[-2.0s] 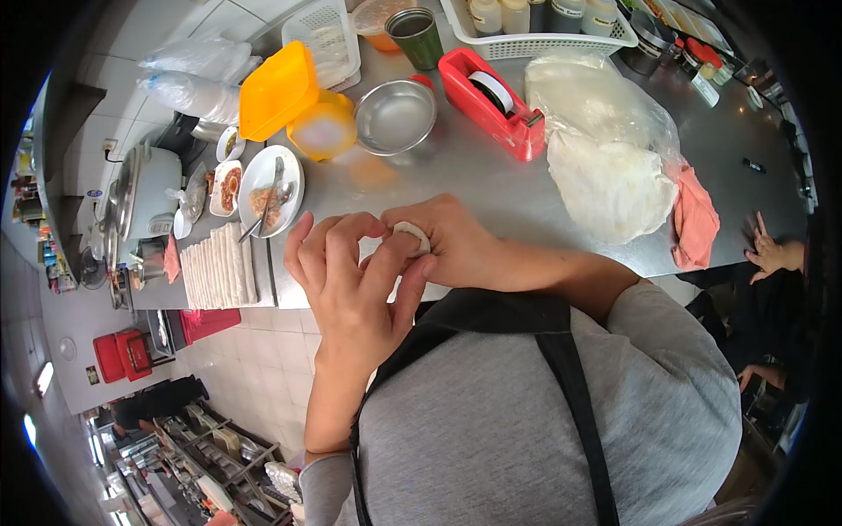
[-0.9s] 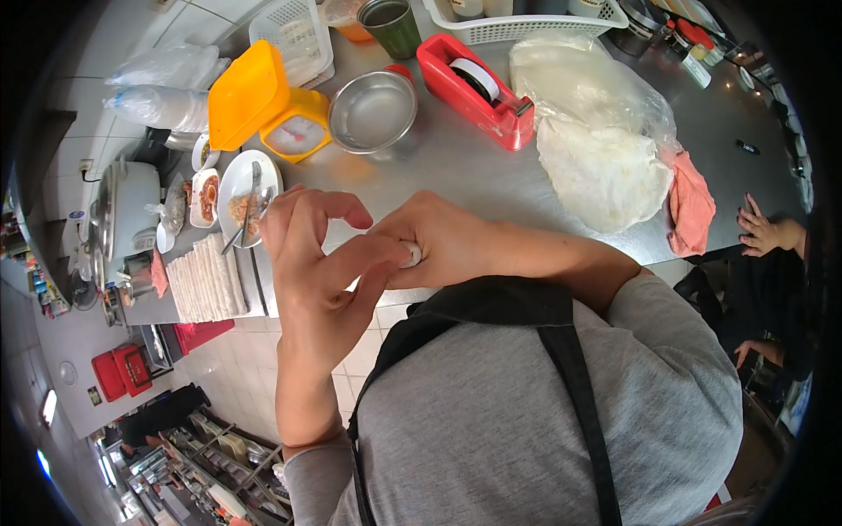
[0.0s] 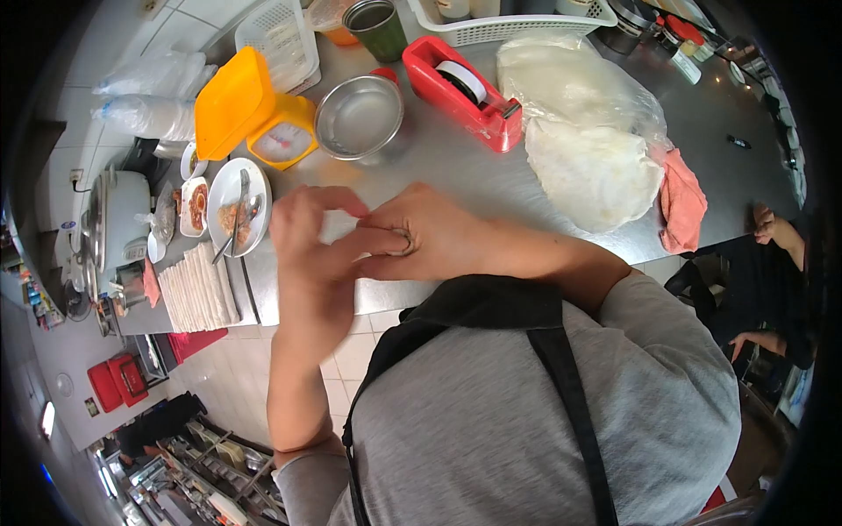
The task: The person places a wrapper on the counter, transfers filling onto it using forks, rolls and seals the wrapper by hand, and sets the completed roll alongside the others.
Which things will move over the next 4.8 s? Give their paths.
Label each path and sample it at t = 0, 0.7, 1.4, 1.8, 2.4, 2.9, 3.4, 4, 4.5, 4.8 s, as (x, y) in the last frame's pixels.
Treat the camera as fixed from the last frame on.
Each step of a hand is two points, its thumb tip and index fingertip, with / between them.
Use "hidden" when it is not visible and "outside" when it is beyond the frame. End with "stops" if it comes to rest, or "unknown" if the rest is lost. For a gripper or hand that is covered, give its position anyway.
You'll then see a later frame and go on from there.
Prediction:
white filled spring roll: (407, 242) (391, 226) (420, 222) (417, 221) (414, 223) (414, 220) (413, 220) (417, 211) (415, 207) (424, 205)
left hand: (354, 256)/(373, 228) (340, 252)/(370, 167) (410, 261)/(398, 232) (422, 256)/(411, 232) (418, 255)/(396, 238) (405, 245)/(402, 230) (397, 248)/(388, 230) (398, 254)/(411, 225) (406, 238)/(405, 213) (408, 231)/(399, 213)
right hand: (360, 273)/(376, 251) (413, 268)/(392, 244) (399, 265)/(388, 230) (390, 261)/(391, 229) (391, 263)/(391, 226) (390, 259)/(379, 216) (385, 254)/(404, 226) (393, 245)/(394, 227) (393, 239)/(388, 208) (393, 226)/(402, 209)

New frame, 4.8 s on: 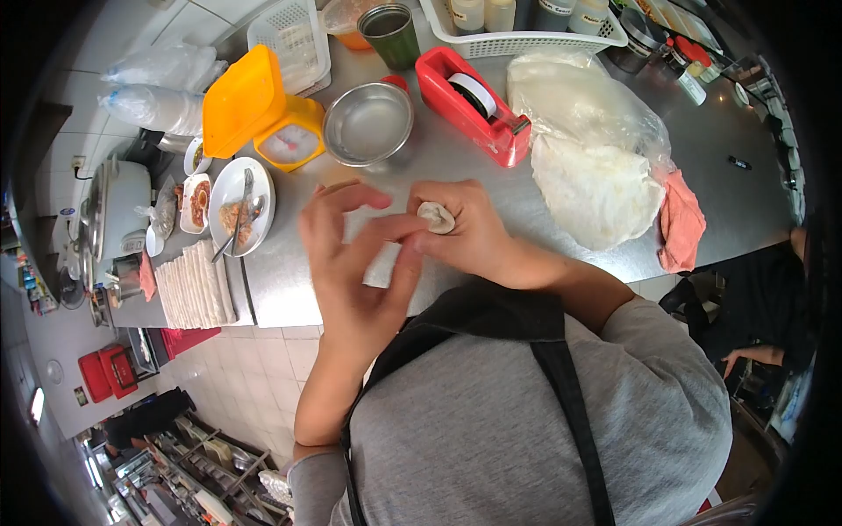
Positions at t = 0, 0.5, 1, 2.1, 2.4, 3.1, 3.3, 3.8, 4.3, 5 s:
white filled spring roll: (434, 218) (434, 228) (434, 244) (434, 242) (422, 239) (404, 236) (392, 244) (386, 250) (401, 245) (408, 246)
left hand: (418, 243)/(411, 225) (414, 239)/(411, 230) (414, 253)/(416, 235) (392, 256)/(422, 237) (389, 254)/(423, 234) (375, 275)/(363, 238) (383, 269)/(359, 229) (382, 182)/(370, 158) (384, 266)/(392, 251) (407, 269)/(395, 238)
right hand: (402, 237)/(411, 221) (394, 245)/(410, 228) (396, 269)/(401, 249) (398, 268)/(411, 248) (387, 267)/(403, 248) (449, 242)/(438, 224) (440, 256)/(422, 246) (443, 250)/(429, 250) stops

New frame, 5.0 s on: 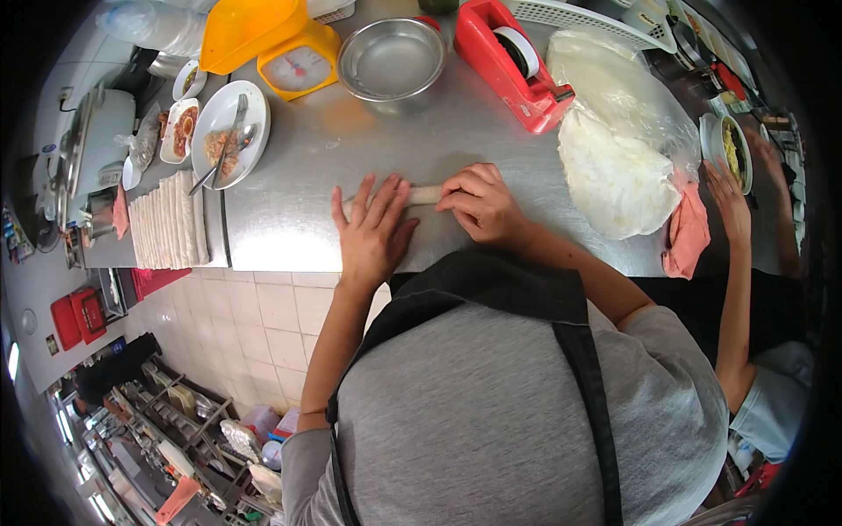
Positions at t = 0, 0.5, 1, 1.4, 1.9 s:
white filled spring roll: (417, 196) (411, 201) (407, 190) (348, 198) (144, 223)
left hand: (410, 222)/(405, 185) (405, 223)/(403, 190) (421, 208)/(417, 173) (346, 238)/(342, 213) (155, 227)/(148, 222)
right hand: (456, 206)/(446, 208) (456, 215)/(446, 217) (461, 193)/(445, 174) (399, 181)/(381, 142) (273, 212)/(255, 193)

